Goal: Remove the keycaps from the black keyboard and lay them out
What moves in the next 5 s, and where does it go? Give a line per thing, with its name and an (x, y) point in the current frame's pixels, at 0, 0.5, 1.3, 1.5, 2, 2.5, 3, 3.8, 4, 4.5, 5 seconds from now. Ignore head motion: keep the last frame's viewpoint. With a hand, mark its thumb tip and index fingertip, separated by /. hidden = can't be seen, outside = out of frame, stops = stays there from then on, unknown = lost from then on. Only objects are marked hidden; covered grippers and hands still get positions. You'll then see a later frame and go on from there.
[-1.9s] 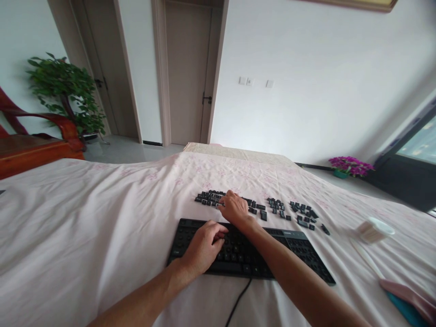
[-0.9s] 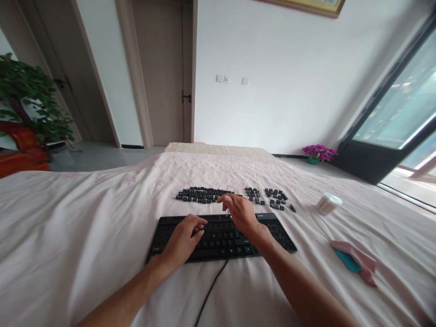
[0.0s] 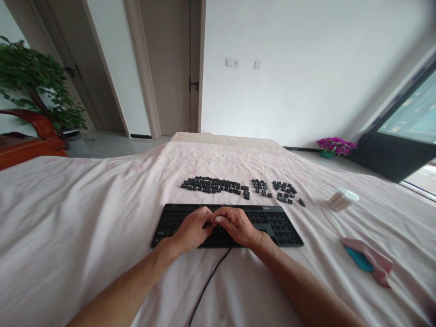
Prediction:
metal wire keycap puller: hidden hidden (224, 224) (222, 222) (219, 208) (231, 190) (227, 189) (225, 208) (229, 202) hidden hidden
small black keycap: hidden hidden hidden (216, 221) (213, 211) (225, 194) (223, 193) hidden hidden hidden hidden
left hand: (213, 223)/(215, 228) (219, 231)/(217, 228) (217, 226)/(219, 223) (218, 220)/(219, 220) (213, 218)/(211, 202) (210, 220)/(214, 205) (210, 221)/(217, 211) (214, 222)/(221, 214) (215, 223)/(220, 217) (221, 222)/(221, 225) (224, 226)/(222, 226)
right hand: (216, 217)/(209, 221) (214, 221)/(208, 224) (226, 213)/(221, 222) (222, 219)/(213, 221) (219, 209)/(218, 211) (228, 193)/(228, 195) (226, 190)/(226, 191) (226, 198)/(224, 207) (221, 209)/(220, 217) (220, 213)/(221, 225) (219, 217)/(220, 227)

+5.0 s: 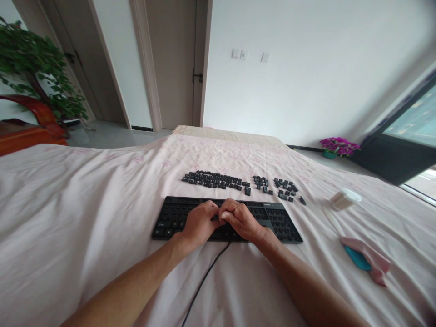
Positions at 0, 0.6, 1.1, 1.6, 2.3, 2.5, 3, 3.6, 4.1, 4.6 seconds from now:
metal wire keycap puller: hidden hidden (225, 207) (240, 188) (233, 185) (233, 183) (228, 204) (233, 197) (240, 198) (235, 214)
small black keycap: hidden (228, 217) (221, 208) (233, 195) (229, 188) stops
left hand: (225, 220)/(222, 220) (226, 222)/(227, 217) (221, 206)/(218, 191) (217, 207)/(217, 191) (216, 209)/(221, 198) (216, 209)/(222, 201) (217, 213)/(225, 208) (222, 217)/(227, 218) (228, 222)/(230, 220) (231, 217)/(230, 218)
right hand: (221, 211)/(221, 221) (232, 204)/(227, 216) (222, 208)/(220, 207) (236, 194)/(235, 195) (231, 184)/(233, 188) (236, 177)/(231, 185) (231, 206)/(229, 207) (228, 209)/(226, 214) (230, 210)/(227, 216) (237, 210)/(231, 216)

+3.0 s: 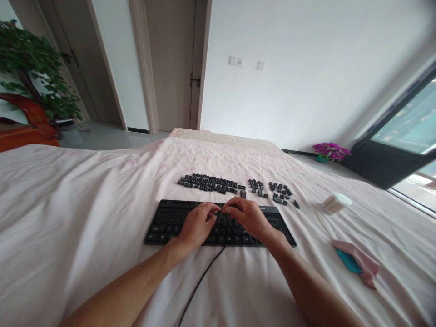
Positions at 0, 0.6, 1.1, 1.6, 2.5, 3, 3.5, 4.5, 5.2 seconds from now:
metal wire keycap puller: (223, 207) (229, 200) (235, 201) (230, 217) (222, 205) (235, 190) (236, 189) (232, 212) (240, 204)
small black keycap: hidden hidden hidden hidden (221, 211) (231, 194) (232, 192) hidden hidden
left hand: (213, 217)/(221, 212) (217, 220)/(222, 221) (223, 226)/(225, 223) (226, 221)/(225, 222) (218, 219)/(217, 198) (216, 217)/(220, 199) (216, 217)/(221, 202) (220, 223)/(227, 216) (231, 226)/(228, 225)
right hand: (226, 210)/(224, 210) (223, 213)/(221, 218) (225, 213)/(222, 219) (232, 213)/(226, 219) (224, 215)/(224, 214) (233, 191)/(234, 192) (233, 188)/(233, 191) (236, 207)/(229, 214) (235, 212)/(226, 217)

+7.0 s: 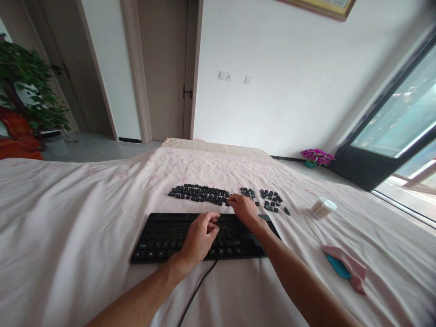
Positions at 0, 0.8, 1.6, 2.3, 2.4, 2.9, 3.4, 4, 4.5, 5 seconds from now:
metal wire keycap puller: (232, 200) (230, 198) (227, 224) (227, 230) (227, 230) (230, 229) (234, 227) (230, 225) (238, 202) (234, 201)
small black keycap: hidden hidden hidden hidden hidden hidden (231, 231) (227, 228) (233, 205) (231, 206)
left hand: (214, 229)/(220, 217) (214, 228)/(222, 220) (216, 232)/(225, 226) (221, 234)/(226, 235) (222, 236)/(227, 235) (232, 233)/(227, 232) (229, 230)/(231, 229) (224, 230)/(226, 212) (220, 226)/(222, 209) (219, 226)/(222, 210)
right hand: (232, 201)/(230, 202) (228, 196)/(228, 202) (230, 219)/(226, 221) (228, 228)/(226, 233) (228, 228)/(226, 233) (228, 229)/(223, 232) (236, 221)/(228, 227) (228, 227)/(228, 229) (235, 201)/(235, 204) (231, 202)/(233, 205)

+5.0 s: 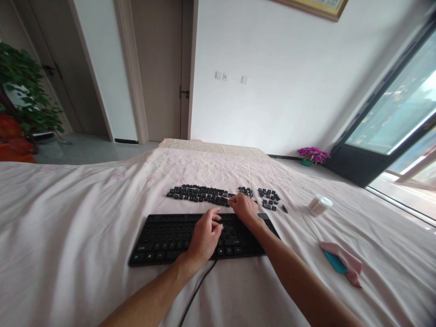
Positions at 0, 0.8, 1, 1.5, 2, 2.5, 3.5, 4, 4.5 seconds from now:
black keyboard: (207, 237) (209, 238) (209, 239) (210, 238) (211, 238) (209, 238) (208, 238) (212, 238) (216, 233)
metal wire keycap puller: (232, 201) hidden hidden hidden hidden hidden hidden hidden (279, 216)
left hand: (218, 225)/(221, 210) (158, 212)/(159, 202) (154, 215)/(158, 206) (153, 215)/(160, 207) (152, 215)/(158, 206) (153, 216)/(159, 206) (157, 217)/(162, 204) (166, 223)/(170, 206) (163, 216)/(169, 205)
right hand: (229, 201)/(231, 204) (273, 221)/(273, 227) (275, 222)/(274, 229) (276, 221)/(276, 231) (274, 220)/(277, 232) (276, 222)/(279, 231) (274, 223)/(276, 231) (276, 223)/(278, 233) (279, 219)/(279, 223)

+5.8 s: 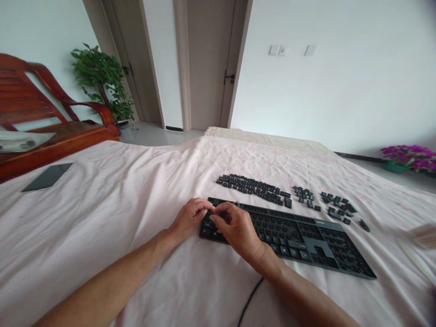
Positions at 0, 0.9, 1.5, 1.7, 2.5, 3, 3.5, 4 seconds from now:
metal wire keycap puller: (236, 206) (230, 214) (238, 210) (256, 203) (253, 208) (250, 207) (249, 200) (227, 214)
wide black keycap: hidden (208, 222) (214, 211) (208, 197) (219, 184) stops
left hand: (208, 209)/(214, 210) (218, 226)/(216, 225) (211, 215)/(217, 206) (208, 200)/(211, 188) (216, 188)/(223, 178) (216, 187)/(222, 178) (217, 199)/(221, 199) (221, 224)/(218, 225)
right hand: (213, 216)/(214, 213) (213, 221)/(214, 223) (223, 210)/(222, 212) (236, 204)/(235, 205) (234, 209)/(233, 211) (233, 209)/(232, 211) (233, 209)/(226, 207) (222, 221)/(214, 225)

